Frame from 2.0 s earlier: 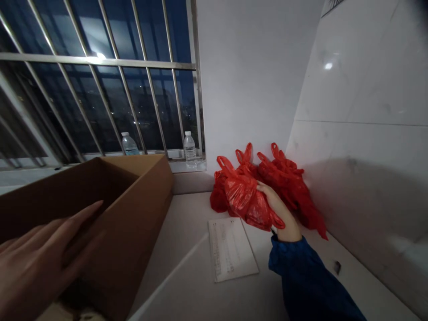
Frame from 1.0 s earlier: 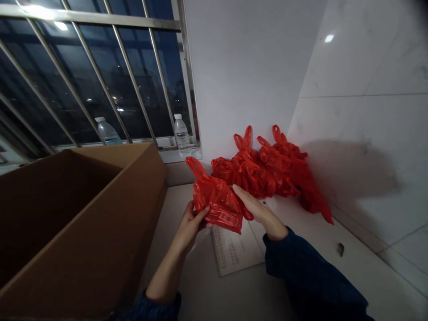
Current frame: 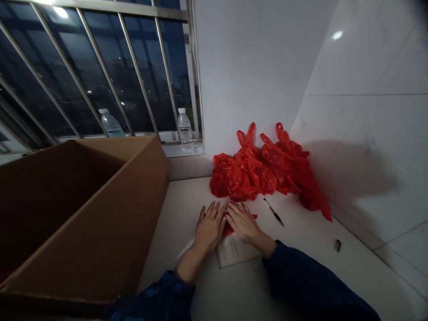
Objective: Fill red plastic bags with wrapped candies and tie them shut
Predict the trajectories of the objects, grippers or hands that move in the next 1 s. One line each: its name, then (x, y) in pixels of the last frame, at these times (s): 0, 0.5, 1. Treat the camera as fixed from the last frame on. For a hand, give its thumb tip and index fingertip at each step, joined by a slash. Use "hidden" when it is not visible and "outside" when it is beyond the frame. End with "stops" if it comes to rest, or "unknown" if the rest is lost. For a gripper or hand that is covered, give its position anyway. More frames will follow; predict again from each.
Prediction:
left hand: (224, 217)/(227, 205) (224, 229)/(226, 215) (225, 231)/(226, 217)
right hand: (227, 215)/(222, 206) (228, 229)/(226, 216) (230, 235)/(229, 219)

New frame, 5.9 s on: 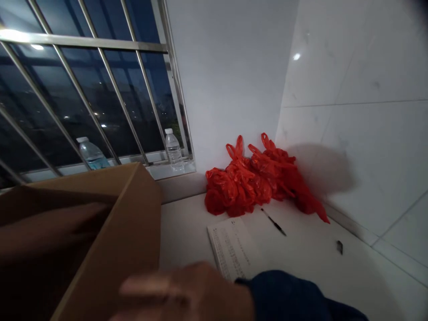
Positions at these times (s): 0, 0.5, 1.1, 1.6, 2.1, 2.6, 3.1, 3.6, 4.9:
red plastic bag: (239, 182) (241, 184) (249, 208) (237, 248) (232, 249) (241, 255) (244, 255) (245, 259) (240, 253)
right hand: outside/(145, 319) (240, 172)/(242, 170) (252, 196)/(251, 189) (242, 236)/(239, 234) (261, 232)/(258, 232) (252, 235)/(251, 240) (274, 244)/(274, 232) (258, 266)/(248, 245) (240, 248)/(236, 248)

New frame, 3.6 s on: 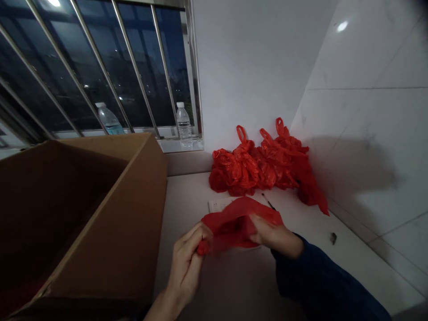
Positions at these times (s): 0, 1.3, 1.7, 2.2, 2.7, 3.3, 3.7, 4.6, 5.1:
red candy packet with gold characters: hidden hidden (226, 228) (225, 217) (226, 222) (229, 223) (226, 226) (227, 229) hidden
left hand: (203, 242)/(207, 257) (223, 229)/(221, 224) (226, 240)/(217, 226) (219, 216)/(217, 206) (219, 217)/(221, 204) (220, 219)/(223, 210) (215, 215)/(214, 205) (211, 216)/(218, 211) (211, 233)/(216, 225)
right hand: (247, 237)/(241, 219) (233, 221)/(230, 220) (237, 232)/(228, 219) (233, 207)/(236, 216) (229, 220)/(227, 217) (238, 211)/(232, 215) (238, 216)/(236, 221) (240, 213)/(242, 225) (254, 219)/(256, 231)

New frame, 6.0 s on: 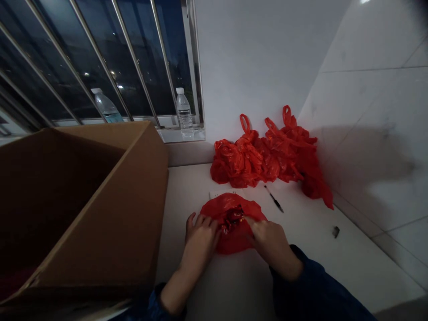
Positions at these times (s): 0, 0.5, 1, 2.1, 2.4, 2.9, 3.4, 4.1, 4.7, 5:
red plastic bag: (232, 223) (232, 223) (232, 223) (232, 222) (230, 220) (229, 219) (236, 223) (236, 225) (231, 208) (230, 209)
left hand: (219, 230)/(220, 230) (224, 226)/(224, 219) (221, 213)/(221, 230) (221, 223)/(223, 216) (222, 231)/(225, 224) (220, 236)/(223, 233) (223, 238)/(229, 231) (201, 255)/(211, 245) (194, 172)/(192, 167) (207, 164)/(209, 154)
right hand: (248, 230)/(242, 220) (229, 229)/(230, 228) (226, 234)/(222, 246) (243, 218)/(239, 215) (242, 216)/(238, 216) (240, 211)/(236, 205) (263, 225)/(258, 223) (264, 219)/(266, 211) (288, 160)/(273, 157) (264, 156)/(255, 161)

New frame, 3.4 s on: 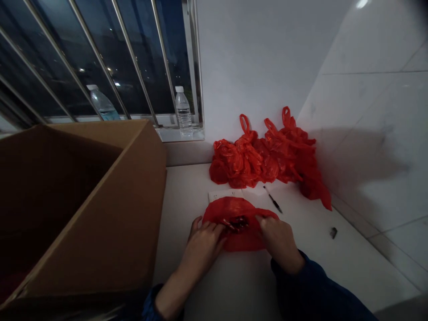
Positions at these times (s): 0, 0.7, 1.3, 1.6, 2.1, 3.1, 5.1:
red plastic bag: (236, 224) (236, 226) (233, 210) (232, 210) (228, 221) (230, 222) (238, 219)
left hand: (223, 239)/(229, 232) (200, 257)/(211, 247) (195, 173)/(193, 167) (209, 164)/(210, 154) (231, 188)/(235, 184) (230, 197)/(228, 192) (243, 225)/(223, 184)
right hand: (263, 226)/(258, 224) (265, 220)/(267, 213) (290, 162)/(275, 158) (266, 157)/(257, 162) (224, 188)/(220, 184) (234, 177)/(220, 184) (232, 189)/(232, 195)

